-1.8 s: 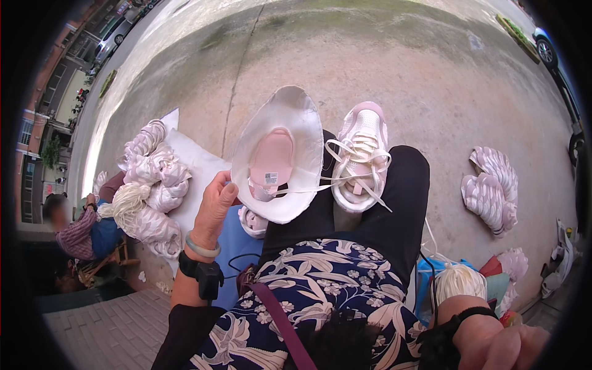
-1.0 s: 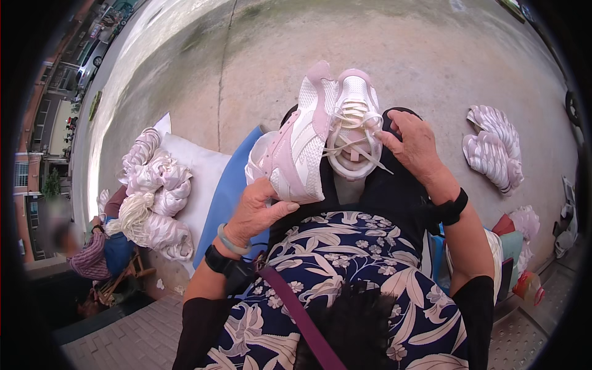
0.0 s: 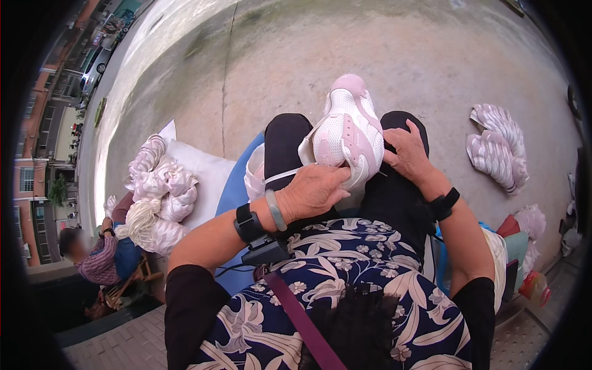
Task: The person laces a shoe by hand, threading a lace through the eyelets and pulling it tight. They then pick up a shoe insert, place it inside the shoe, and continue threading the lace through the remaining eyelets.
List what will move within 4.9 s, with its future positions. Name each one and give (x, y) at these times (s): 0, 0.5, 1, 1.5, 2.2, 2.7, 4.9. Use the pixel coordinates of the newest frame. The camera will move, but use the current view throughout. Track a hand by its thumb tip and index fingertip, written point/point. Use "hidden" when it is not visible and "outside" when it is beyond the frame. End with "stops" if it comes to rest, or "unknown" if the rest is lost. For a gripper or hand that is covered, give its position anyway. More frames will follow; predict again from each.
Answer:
pink and white shoe upper: (347, 131) (348, 122) (354, 124) (367, 125) (367, 127) (370, 116) (361, 102)
white shoelace: hidden hidden hidden hidden (470, 229) (449, 207) (426, 142)
left hand: (345, 195)/(344, 179) (358, 192)/(364, 174) (338, 158)/(342, 144) (339, 168)/(358, 157) (341, 169)/(359, 158) (356, 166)/(367, 141) (365, 162)/(359, 157)
right hand: (381, 151)/(380, 138) (368, 155)/(372, 138) (381, 157)/(382, 144) (414, 165)/(417, 157) (476, 238)/(477, 238) (458, 195)/(458, 191) (361, 155)/(365, 148)

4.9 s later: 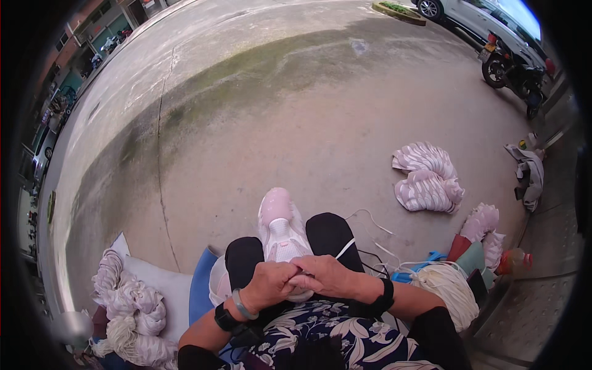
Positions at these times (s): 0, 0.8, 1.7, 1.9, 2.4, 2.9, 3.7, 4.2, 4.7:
pink and white shoe upper: (282, 235) (282, 242) (283, 241) (282, 242) (284, 243) stops
white shoelace: (346, 248) (293, 242) (290, 243) (289, 245) (290, 244) (285, 244) (282, 243) (259, 251) (283, 244)
left hand: (300, 281)/(294, 278) (285, 246)/(278, 242) (283, 246)/(277, 243) (283, 247)/(275, 243) (279, 255)/(274, 249) (275, 253)/(271, 247) (269, 243)/(266, 244) (160, 266)/(159, 270) (246, 255)/(248, 249)
right hand: (294, 282)/(296, 272) (302, 242)/(301, 240) (296, 242)/(295, 238) (296, 243)/(296, 237) (298, 244)/(298, 240) (293, 243)/(294, 240) (291, 245)/(291, 240) (313, 247)/(311, 242) (336, 238)/(336, 234)

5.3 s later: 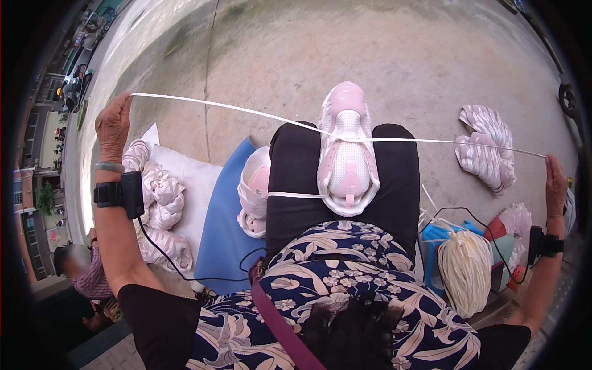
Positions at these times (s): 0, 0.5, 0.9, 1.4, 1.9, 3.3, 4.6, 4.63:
left hand: (126, 99)/(125, 94) (47, 124)/(45, 117) unknown

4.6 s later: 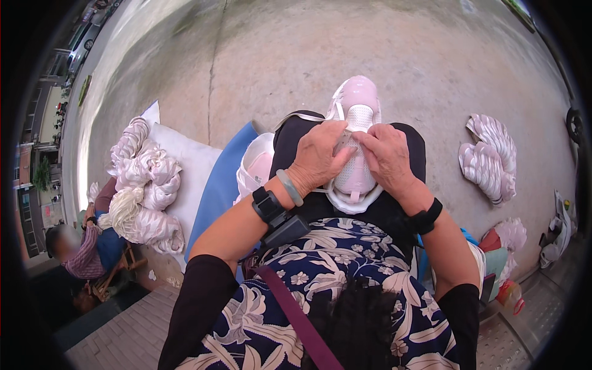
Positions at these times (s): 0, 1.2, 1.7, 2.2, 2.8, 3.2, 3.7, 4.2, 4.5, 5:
white shoelace: (352, 129) (348, 135) (373, 147) (361, 142) (352, 136) (363, 150) (370, 137) (374, 141) stops
left hand: (350, 144)/(340, 124) (338, 146)/(338, 143) (337, 148)/(341, 141) (328, 122)/(330, 112) (317, 104)/(318, 100) (336, 133)/(337, 125) (364, 141)/(367, 137) (368, 147)/(366, 140) (368, 151)/(365, 143) (365, 136)/(364, 131)
right hand: (363, 148)/(357, 136) (345, 144)/(352, 144) (457, 201)/(460, 206) (419, 171)/(422, 164) (387, 174)/(390, 174) (448, 230)/(446, 233) (362, 165)/(372, 130) (376, 154)/(384, 144) (378, 153)/(381, 148) (375, 173)/(383, 165)

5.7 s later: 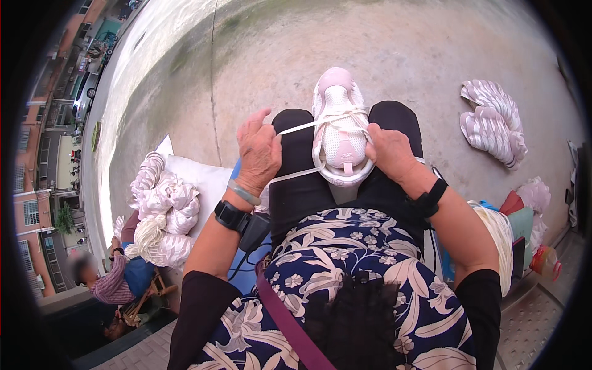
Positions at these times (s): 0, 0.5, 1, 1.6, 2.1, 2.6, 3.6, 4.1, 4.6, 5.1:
white shoelace: (328, 120) (318, 130) (340, 120) (332, 121) (258, 155) (324, 146) (336, 126) (338, 128) (336, 150) (376, 179)
left hand: (273, 140)/(269, 138) (228, 178)/(223, 180) (328, 128)/(322, 122) (282, 187)/(297, 168) outside (226, 141)/(251, 122) (336, 132)/(346, 140) (332, 136)/(342, 143) (354, 159)/(349, 104) (370, 195)/(355, 200)
right hand: (370, 141)/(375, 138) (365, 146)/(371, 139) (365, 149)/(373, 138) (415, 164)/(402, 150) unknown

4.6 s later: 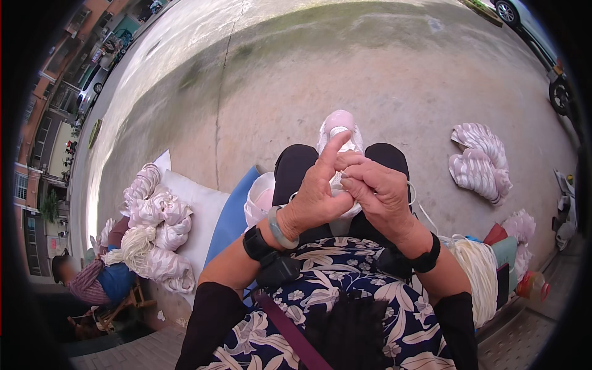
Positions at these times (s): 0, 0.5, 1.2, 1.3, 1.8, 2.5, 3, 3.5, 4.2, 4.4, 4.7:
white shoelace: (342, 180) (370, 210) (354, 252) (354, 250) (345, 198) (348, 194) (345, 196) (345, 191) (353, 195) (356, 192) (353, 188)
left hand: (356, 189)/(355, 143) (367, 221)/(353, 225) (350, 254)/(345, 255) (351, 253)/(346, 254) (370, 238)/(358, 244) (373, 230)/(360, 241) (373, 234)/(360, 237) (375, 238)/(360, 238) (398, 240)/(380, 243) (402, 240)/(385, 243) (406, 227)/(391, 240)
right hand: (346, 183)/(345, 178) (475, 137)/(469, 140) (395, 123)/(392, 128) (392, 125)/(389, 131) (346, 153)/(344, 150) (349, 150)/(352, 150) (341, 155)/(339, 153) (345, 140)/(346, 139) (351, 157)/(354, 155) (363, 154)/(364, 154) (363, 137)/(362, 142)

